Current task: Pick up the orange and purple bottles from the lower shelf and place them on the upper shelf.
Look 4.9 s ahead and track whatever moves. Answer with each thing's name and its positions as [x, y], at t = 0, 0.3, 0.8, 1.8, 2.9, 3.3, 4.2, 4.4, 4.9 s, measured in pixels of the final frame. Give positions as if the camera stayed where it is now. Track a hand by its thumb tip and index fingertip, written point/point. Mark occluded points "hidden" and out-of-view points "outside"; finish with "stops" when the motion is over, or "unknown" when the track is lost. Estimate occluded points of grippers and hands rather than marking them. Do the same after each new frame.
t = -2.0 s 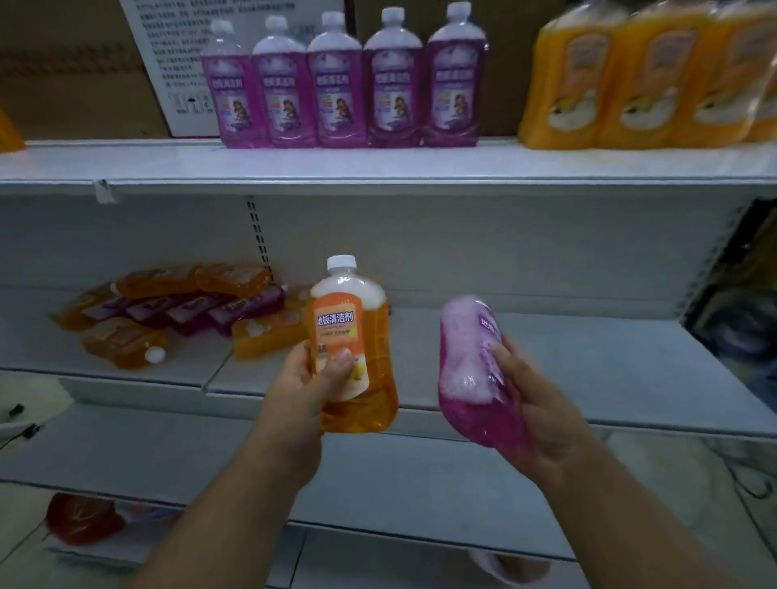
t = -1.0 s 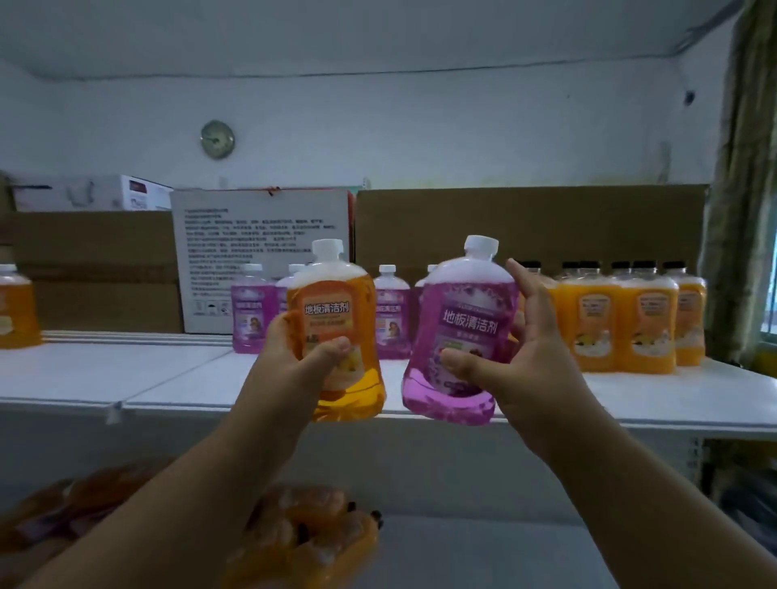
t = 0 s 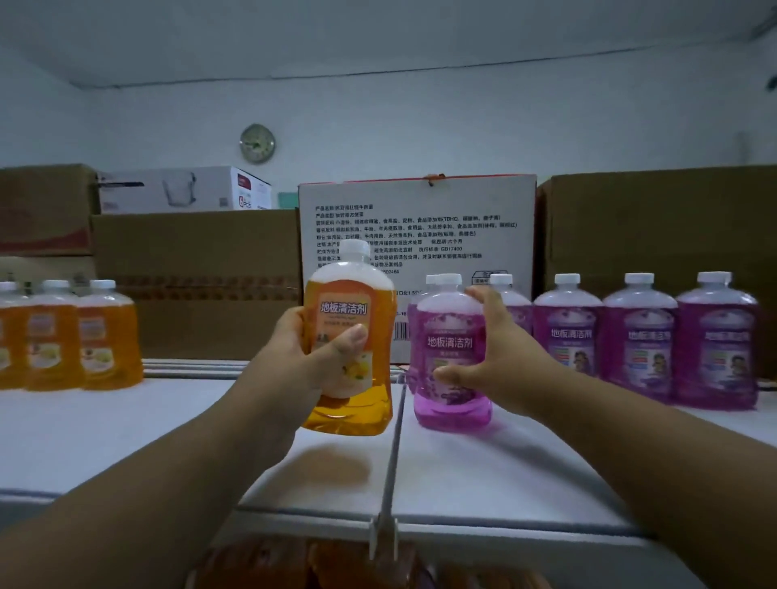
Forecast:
orange floor cleaner bottle with white cap: [348, 342] [352, 354] [353, 373] [87, 360] outside outside outside outside outside
purple floor cleaner bottle: [452, 355] [434, 350] [443, 346] [415, 366] stops
left hand: [362, 326]/[337, 306] [354, 340]/[334, 321] [355, 355]/[339, 327] outside/[32, 321] outside outside outside outside outside
right hand: [435, 376]/[453, 288] [425, 374]/[446, 286] [438, 365]/[458, 286] [12, 335]/[39, 239] outside outside outside outside outside

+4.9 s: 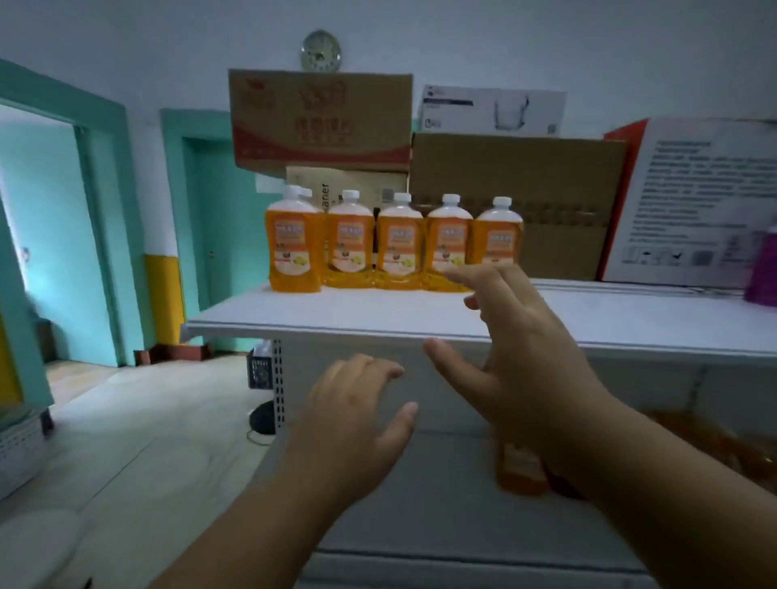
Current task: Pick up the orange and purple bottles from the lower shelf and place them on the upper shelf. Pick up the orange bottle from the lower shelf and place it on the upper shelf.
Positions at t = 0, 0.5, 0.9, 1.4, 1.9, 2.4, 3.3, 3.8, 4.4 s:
orange floor cleaner bottle with white cap: [522, 468] [522, 468] [526, 460] [605, 474] [641, 496] [605, 504] [328, 285] [359, 240] [354, 248]
orange floor cleaner bottle with white cap: hidden [638, 518] [638, 518] [638, 518] [646, 531] [645, 530] [441, 254] [469, 237] [459, 241]
left hand: [416, 404]/[405, 371] [546, 516]/[534, 490] [538, 461]/[496, 456] [611, 470]/[592, 469] [671, 494]/[624, 488] [628, 506]/[587, 480] [341, 276]/[311, 248] [379, 231]/[343, 219] [379, 259]/[360, 185]
right hand: [421, 347]/[437, 272] [581, 471]/[593, 423] [629, 466]/[636, 430] [648, 493]/[641, 467] [644, 523]/[635, 492] [623, 510]/[611, 459] [427, 219]/[476, 180] [470, 193]/[518, 193] [469, 205]/[505, 208]

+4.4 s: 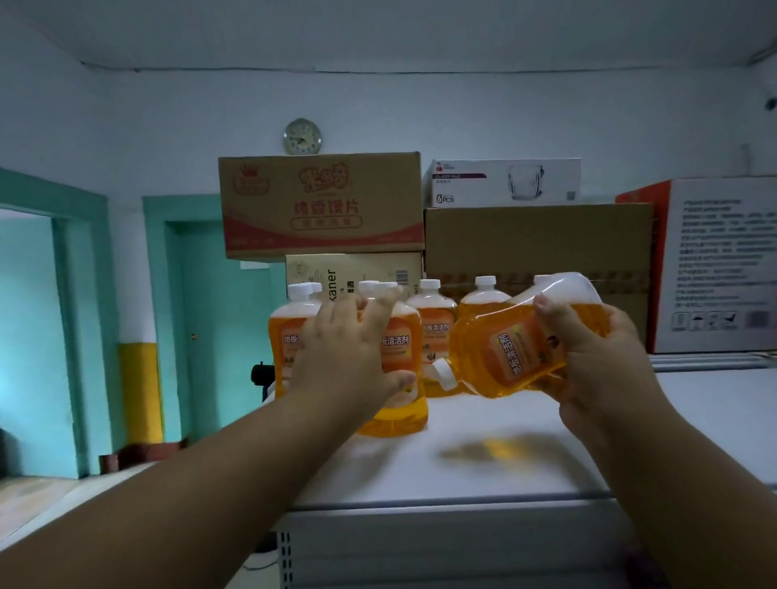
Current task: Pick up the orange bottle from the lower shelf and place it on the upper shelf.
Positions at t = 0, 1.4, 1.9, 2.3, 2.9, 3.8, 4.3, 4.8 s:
orange floor cleaner bottle with white cap: [391, 362] [375, 350] stops
orange floor cleaner bottle with white cap: [524, 340] [482, 359] [456, 357] [440, 350] [451, 343] stops
orange floor cleaner bottle with white cap: [704, 553] [704, 553] [704, 553] [704, 553] [704, 553] [704, 553] [708, 550] [771, 587]
left hand: [420, 369]/[391, 279] [479, 302]/[465, 280] [435, 419]/[414, 394] [429, 422]/[413, 400] [445, 421]/[434, 397] outside [731, 574]/[659, 552] outside/[735, 521]
right hand: [544, 299]/[573, 293] [489, 364]/[491, 288] [450, 378]/[465, 292] [437, 368]/[457, 285] [441, 368]/[473, 292] outside outside outside

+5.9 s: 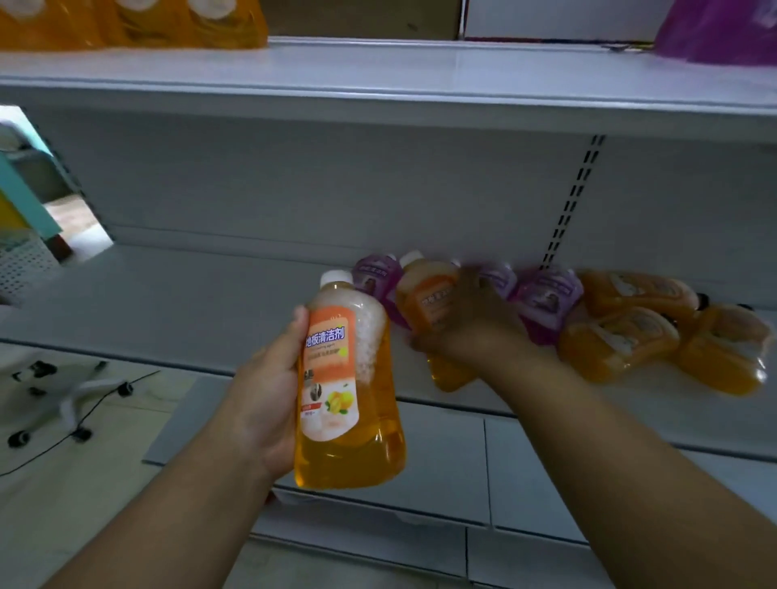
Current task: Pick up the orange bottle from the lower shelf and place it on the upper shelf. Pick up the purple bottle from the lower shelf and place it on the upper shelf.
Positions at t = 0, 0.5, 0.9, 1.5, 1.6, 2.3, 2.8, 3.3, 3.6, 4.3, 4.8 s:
orange floor cleaner bottle with white cap: [346, 386] outside outside outside outside outside [199, 3] [201, 2] outside stops
orange floor cleaner bottle with white cap: [435, 318] [137, 326] outside outside outside outside outside outside outside outside outside
left hand: [311, 312]/[358, 336] outside unknown
right hand: [406, 343]/[458, 268] outside/[192, 215] unknown

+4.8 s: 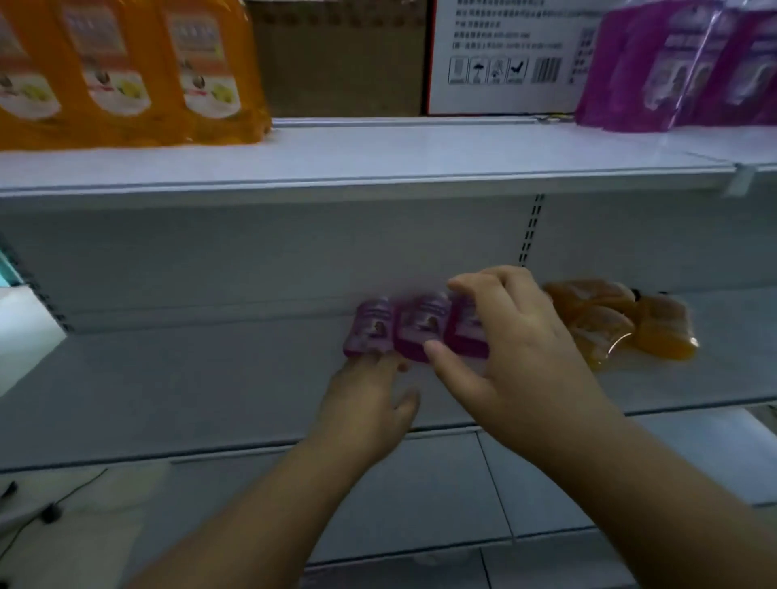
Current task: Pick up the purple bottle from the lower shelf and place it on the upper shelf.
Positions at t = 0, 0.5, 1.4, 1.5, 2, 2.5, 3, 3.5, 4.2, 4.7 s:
purple floor cleaner bottle: [371, 329] [378, 334] [355, 424] [358, 435] [316, 501] [704, 351] outside outside [712, 78] [667, 79]
purple floor cleaner bottle: [422, 325] [422, 325] [392, 367] [392, 374] [398, 405] outside outside outside outside outside
left hand: [418, 385]/[408, 364] [387, 332]/[358, 332] [354, 392]/[382, 398] [367, 407]/[383, 409] [307, 528]/[360, 481] outside outside outside outside [744, 81]/outside
right hand: [429, 344]/[447, 279] [433, 316]/[447, 285] [386, 384]/[395, 351] [383, 392]/[396, 343] [377, 466]/[418, 342] outside outside outside outside outside

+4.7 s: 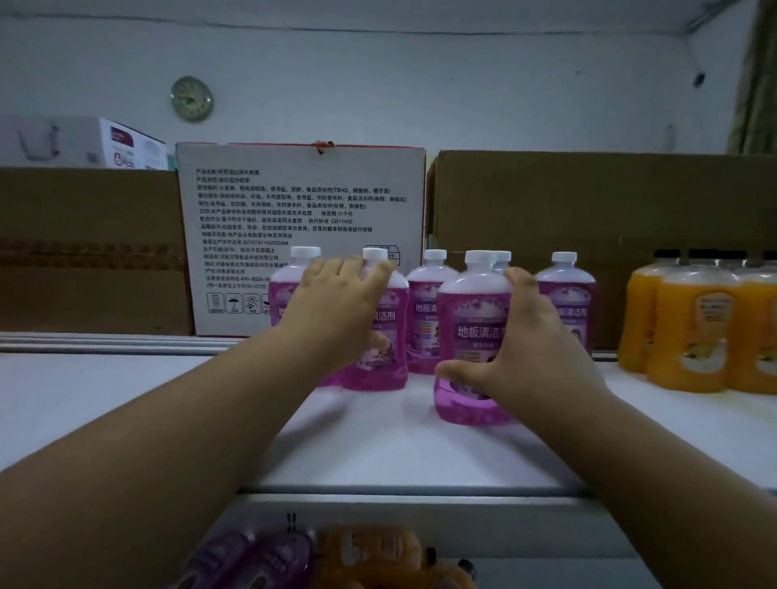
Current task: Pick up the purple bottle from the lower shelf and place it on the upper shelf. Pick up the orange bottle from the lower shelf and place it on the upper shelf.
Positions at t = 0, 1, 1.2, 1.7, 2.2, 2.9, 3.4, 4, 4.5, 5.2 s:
purple floor cleaner bottle: [478, 340] [449, 324] [448, 322] [446, 351] [446, 351] [446, 351] [446, 351] [446, 351] [446, 351] hidden
opaque orange bottle with black cap: [447, 577] [447, 577] [447, 577] [447, 577] [447, 577] outside outside outside outside outside
left hand: [390, 341]/[385, 257] [423, 414]/[409, 409] [421, 412]/[406, 407] [437, 417]/[427, 394] outside outside/[422, 572] outside outside outside outside
right hand: [431, 370]/[496, 272] [432, 349]/[469, 261] [427, 349]/[469, 260] [456, 358]/[505, 264] outside outside outside outside outside unknown

